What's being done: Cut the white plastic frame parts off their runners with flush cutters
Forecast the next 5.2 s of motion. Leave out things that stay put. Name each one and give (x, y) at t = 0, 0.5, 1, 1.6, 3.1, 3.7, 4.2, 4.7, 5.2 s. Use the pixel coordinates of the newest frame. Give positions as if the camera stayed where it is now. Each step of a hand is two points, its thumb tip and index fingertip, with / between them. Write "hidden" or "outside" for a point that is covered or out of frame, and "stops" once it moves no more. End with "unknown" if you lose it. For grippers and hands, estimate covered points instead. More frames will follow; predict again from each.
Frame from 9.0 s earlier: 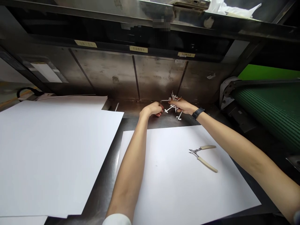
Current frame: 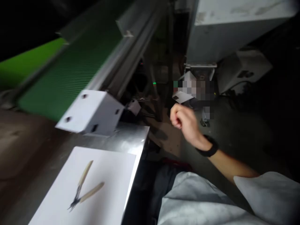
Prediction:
flush cutters with beige handles: (83, 190) (83, 190) (83, 190) (94, 190) (22, 207) (25, 214) (21, 220) outside outside
right hand: (175, 114)/(175, 122) (163, 157)/(167, 161) (162, 196)/(166, 194) (105, 184)/(99, 178) (25, 199)/(33, 210) (31, 202)/(28, 223) (32, 218)/outside outside outside

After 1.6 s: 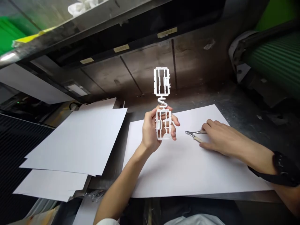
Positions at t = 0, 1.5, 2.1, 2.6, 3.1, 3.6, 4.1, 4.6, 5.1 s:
flush cutters with beige handles: (197, 135) (205, 109) (201, 113) (201, 114) (199, 115) (198, 114) (199, 124) (197, 129) (197, 129)
white plastic frame part: (164, 124) (170, 130) (174, 129) (172, 129) (170, 130) (172, 133) (175, 130) (174, 125) (173, 125)
white plastic frame part: (162, 82) (176, 94) (169, 100) (167, 99) (169, 97) (175, 98) (173, 100) (192, 97) (198, 101)
white S-shaped plastic runner: (162, 103) (173, 113) (171, 113) (169, 113) (170, 113) (173, 118) (173, 114) (183, 115) (185, 115)
left hand: (158, 109)/(172, 112) (164, 117)/(179, 123) (179, 117)/(179, 118) (166, 112)/(179, 116) (168, 114)/(178, 120) (167, 117)/(181, 127) (178, 119)/(177, 122) (185, 127)/(184, 124) (183, 123)/(183, 126)
right hand: (203, 141)/(204, 134) (208, 105)/(198, 113) (204, 109)/(194, 116) (199, 117)/(193, 119) (196, 119)/(193, 122) (195, 118)/(191, 121) (196, 129)/(197, 130) (202, 134)/(198, 133) (201, 135)/(199, 135)

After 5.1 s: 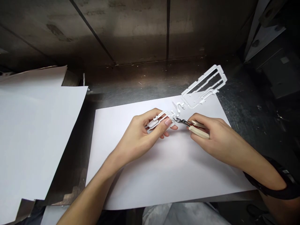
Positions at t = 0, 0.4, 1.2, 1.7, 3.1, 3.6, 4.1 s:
flush cutters with beige handles: (193, 126) (193, 128) (192, 128) (193, 134) hidden hidden (202, 119)
white plastic frame part: (159, 122) (160, 123) (160, 124) (161, 127) hidden hidden (140, 148)
white plastic frame part: (204, 86) (206, 90) (203, 93) (205, 98) hidden hidden (170, 144)
white S-shaped plastic runner: (179, 108) (180, 111) (179, 112) (180, 116) hidden hidden (171, 114)
left hand: (175, 121)/(175, 124) (176, 122)/(173, 127) (176, 124)/(173, 129) (177, 128)/(173, 133) unknown
right hand: (196, 134)/(193, 134) (190, 134)/(192, 136) (189, 134)/(193, 138) (184, 138)/(193, 145) unknown

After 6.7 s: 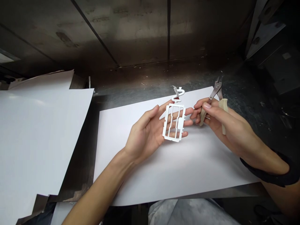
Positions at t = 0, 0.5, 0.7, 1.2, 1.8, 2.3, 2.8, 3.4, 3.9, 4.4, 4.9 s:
flush cutters with beige handles: (216, 100) (215, 102) (233, 96) (200, 125) (198, 125) (197, 130) (195, 123) (181, 122) (199, 110) stops
white plastic frame part: (149, 144) (149, 144) (149, 144) (149, 144) (149, 144) (149, 144) (149, 144) (149, 144) (149, 144) (126, 196) outside
white plastic frame part: (174, 123) (169, 128) (166, 124) (162, 113) (166, 123) (167, 125) (163, 122) (128, 136) outside outside (69, 215)
white S-shaped plastic runner: (178, 95) (178, 99) (174, 99) (175, 94) (187, 106) (188, 112) (180, 96) (180, 96) (180, 96) hidden hidden
left hand: (161, 105)/(180, 101) (178, 124)/(187, 109) (165, 105)/(184, 112) (178, 118)/(168, 114) (180, 121)/(177, 124) (180, 124)/(176, 129) (175, 118)/(173, 124) (140, 134)/(137, 135) outside (68, 222)/(68, 220) (69, 207)/(69, 207)
right hand: (203, 104)/(196, 110) (201, 108)/(198, 116) (210, 106)/(210, 118) (193, 128)/(199, 134) (190, 130)/(199, 136) (188, 133)/(196, 142) (185, 127)/(201, 136) (179, 137)/(182, 122) (162, 153)/(156, 138) unknown

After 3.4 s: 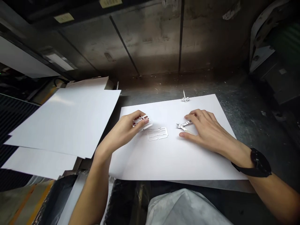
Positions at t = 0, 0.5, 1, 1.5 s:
flush cutters with beige handles: (186, 124) (204, 114) stops
white plastic frame part: (157, 133) (157, 133) (136, 167) outside
white plastic frame part: (142, 122) (48, 217) (86, 198) (85, 190)
left hand: (151, 121)/(149, 124) (50, 209)/(51, 209) (85, 194)/(85, 193) (87, 183)/(86, 183)
right hand: (181, 131)/(185, 120) (166, 143)/(162, 131) unknown

